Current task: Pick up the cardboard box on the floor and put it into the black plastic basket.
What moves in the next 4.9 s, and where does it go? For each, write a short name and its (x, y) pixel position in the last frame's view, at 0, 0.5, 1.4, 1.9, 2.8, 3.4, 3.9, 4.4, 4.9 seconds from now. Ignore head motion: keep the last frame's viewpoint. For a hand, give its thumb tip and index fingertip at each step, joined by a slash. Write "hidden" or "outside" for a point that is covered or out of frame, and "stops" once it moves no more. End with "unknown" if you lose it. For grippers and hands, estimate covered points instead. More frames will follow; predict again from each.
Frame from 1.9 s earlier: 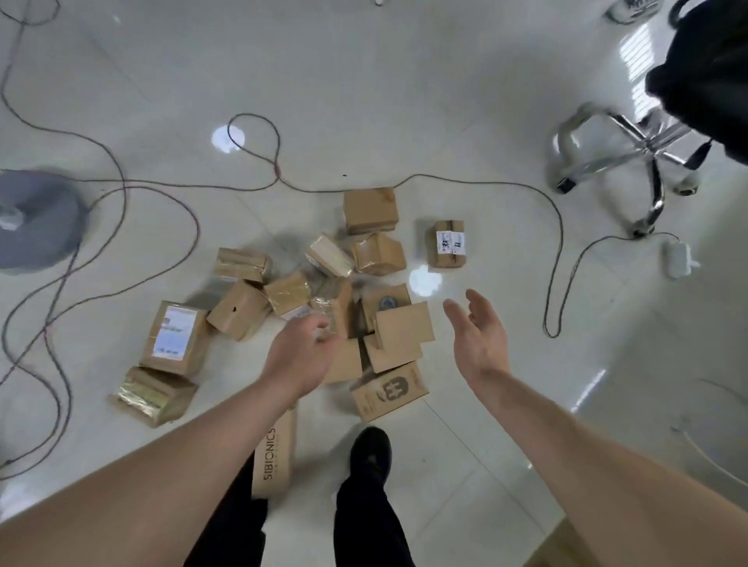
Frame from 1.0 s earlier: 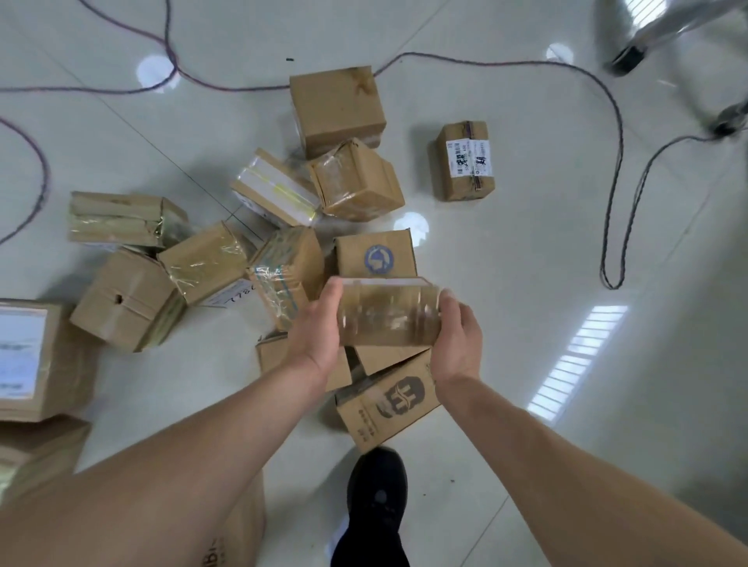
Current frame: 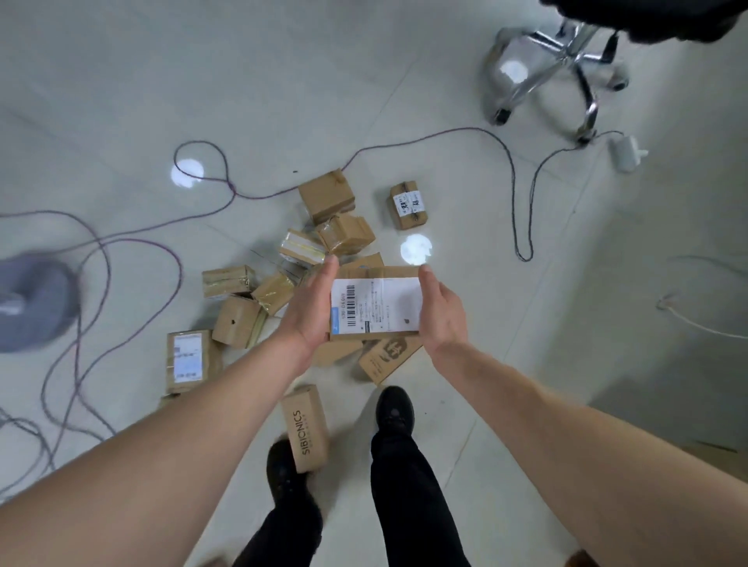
cardboard box with blue-marked white label: (375, 304) (469, 423) outside outside outside outside outside outside outside
left hand: (330, 255)/(356, 280) (469, 347)/(485, 435) unknown
right hand: (425, 264)/(404, 291) (631, 472)/(556, 456) unknown

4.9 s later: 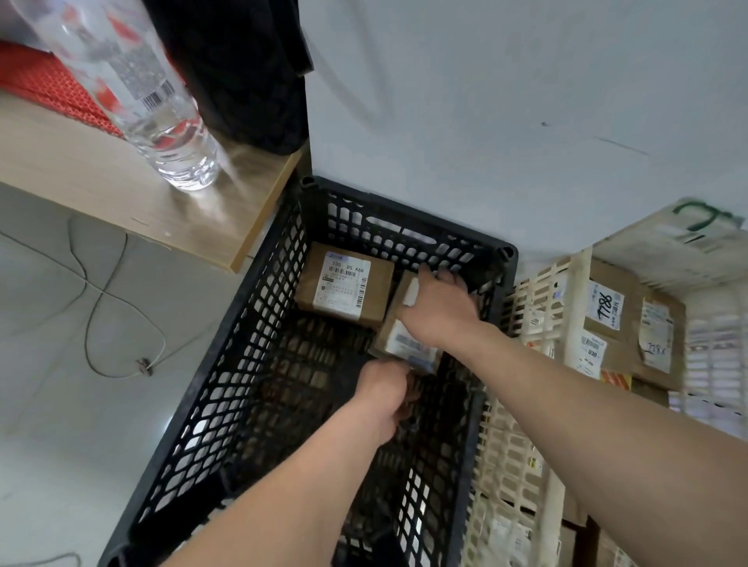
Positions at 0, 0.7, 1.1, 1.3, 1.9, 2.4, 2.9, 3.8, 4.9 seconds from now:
cardboard box with blue-marked white label: (411, 324) (415, 309) (412, 308) (413, 304) (421, 290) (421, 290) (421, 290) hidden hidden
left hand: (403, 369)/(421, 366) (412, 375)/(429, 364) (405, 386)/(419, 360) (397, 390)/(382, 360) (261, 452)/(230, 400) outside unknown
right hand: (400, 306)/(420, 268) (402, 340)/(398, 327) (399, 339)/(399, 321) (393, 341)/(390, 315) (297, 387)/(330, 324) outside unknown

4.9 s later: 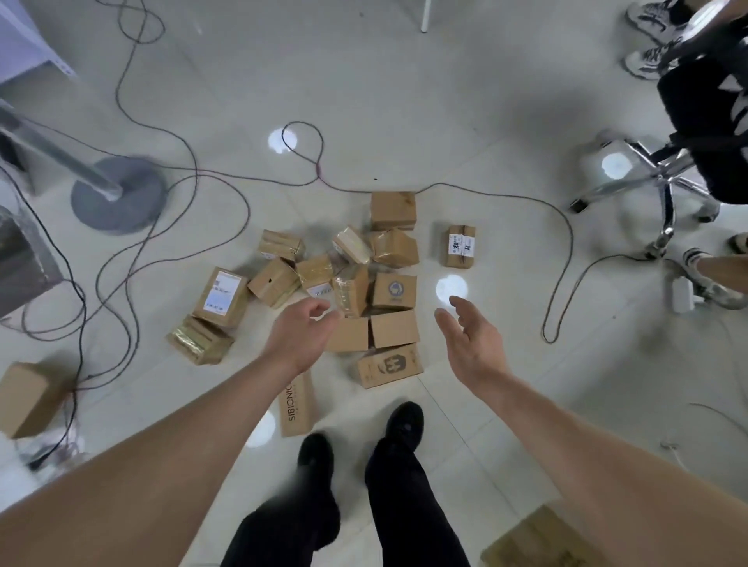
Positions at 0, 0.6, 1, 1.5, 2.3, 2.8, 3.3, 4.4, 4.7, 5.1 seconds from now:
cardboard box marked 3644: (394, 329) (394, 329) (394, 329) (400, 331) (398, 331) (452, 334) (675, 469) outside outside outside
left hand: (340, 308)/(336, 304) (381, 316)/(382, 329) (384, 307)/(382, 315) (376, 315)/(378, 331) (385, 309)/(387, 319) (447, 295)/(442, 312) (746, 410)/(672, 408) unknown
right hand: (441, 307)/(451, 294) (413, 313)/(421, 313) (406, 312)/(410, 316) (427, 330)/(422, 346) (422, 322)/(411, 329) (496, 333)/(480, 348) outside/(735, 521) unknown

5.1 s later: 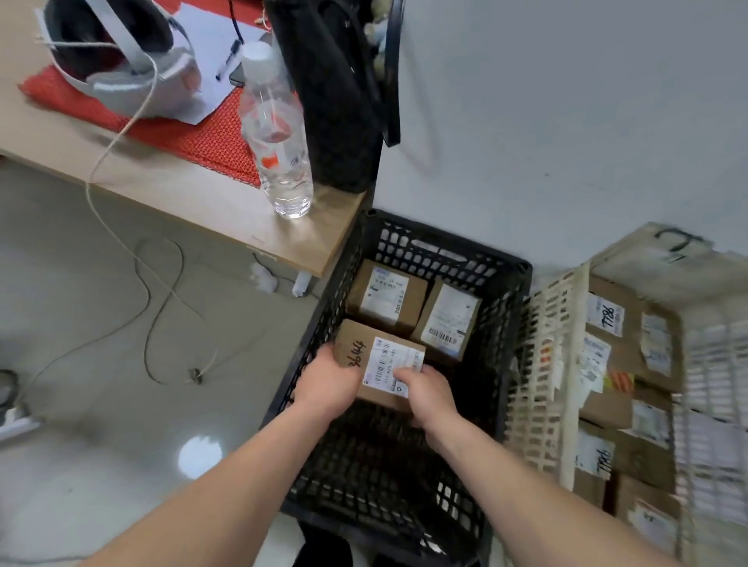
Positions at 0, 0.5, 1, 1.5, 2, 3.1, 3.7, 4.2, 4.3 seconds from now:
cardboard box marked 3644: (379, 365) (375, 351) (376, 347) (372, 350) (373, 335) (384, 337) (384, 337) (384, 337) hidden
left hand: (364, 367)/(349, 350) (373, 361)/(352, 340) (371, 353)/(359, 329) (386, 380)/(388, 371) (393, 363)/(396, 350) (365, 357)/(354, 348) (226, 543)/(179, 496) outside unknown
right hand: (395, 370)/(391, 362) (391, 361)/(387, 346) (387, 364)/(391, 343) (413, 358)/(407, 328) (433, 365)/(425, 326) (388, 348)/(401, 320) (258, 470)/(271, 402) outside outside

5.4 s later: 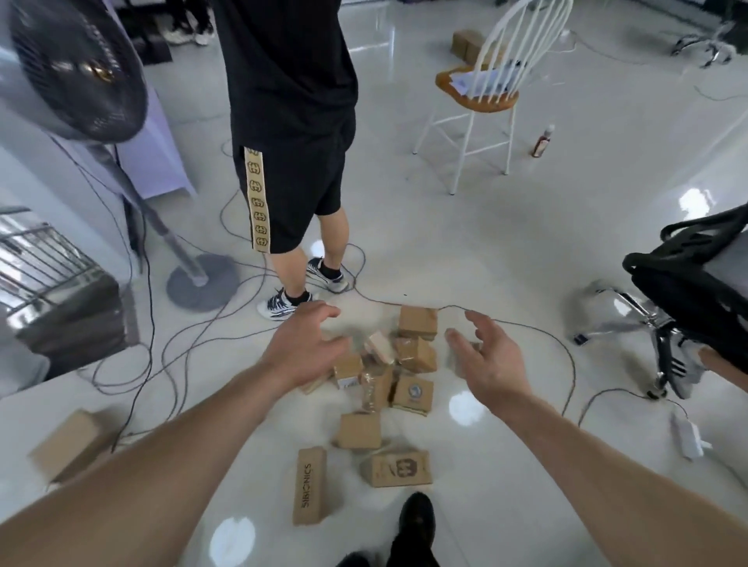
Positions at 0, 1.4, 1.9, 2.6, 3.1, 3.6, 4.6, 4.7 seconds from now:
cardboard box marked 7786: (347, 369) (347, 369) (347, 369) (342, 367) (344, 390) (340, 377) (464, 338) (502, 354)
left hand: (349, 339)/(339, 309) (286, 346)/(279, 334) (307, 354)/(298, 347) (330, 389)/(323, 384) (337, 402)/(320, 400) (330, 386)/(330, 378) (443, 327)/(435, 303) (482, 342)/(472, 315)
right hand: (452, 329)/(464, 311) (355, 321)/(365, 312) (343, 340)/(348, 322) (347, 381)/(340, 358) (352, 375)/(351, 376) (354, 367)/(352, 366) (513, 316)/(506, 339) (563, 334)/(556, 359)

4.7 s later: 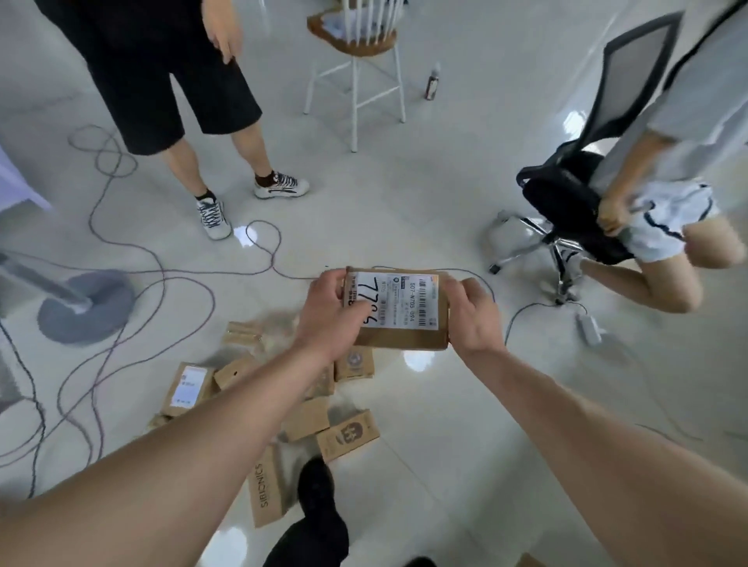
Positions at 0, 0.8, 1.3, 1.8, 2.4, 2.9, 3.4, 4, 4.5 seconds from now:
cardboard box marked 7786: (395, 309) outside outside outside outside outside outside outside outside
left hand: (370, 303)/(359, 275) outside outside outside outside outside outside outside outside
right hand: (449, 274)/(447, 300) outside outside outside outside outside outside outside outside

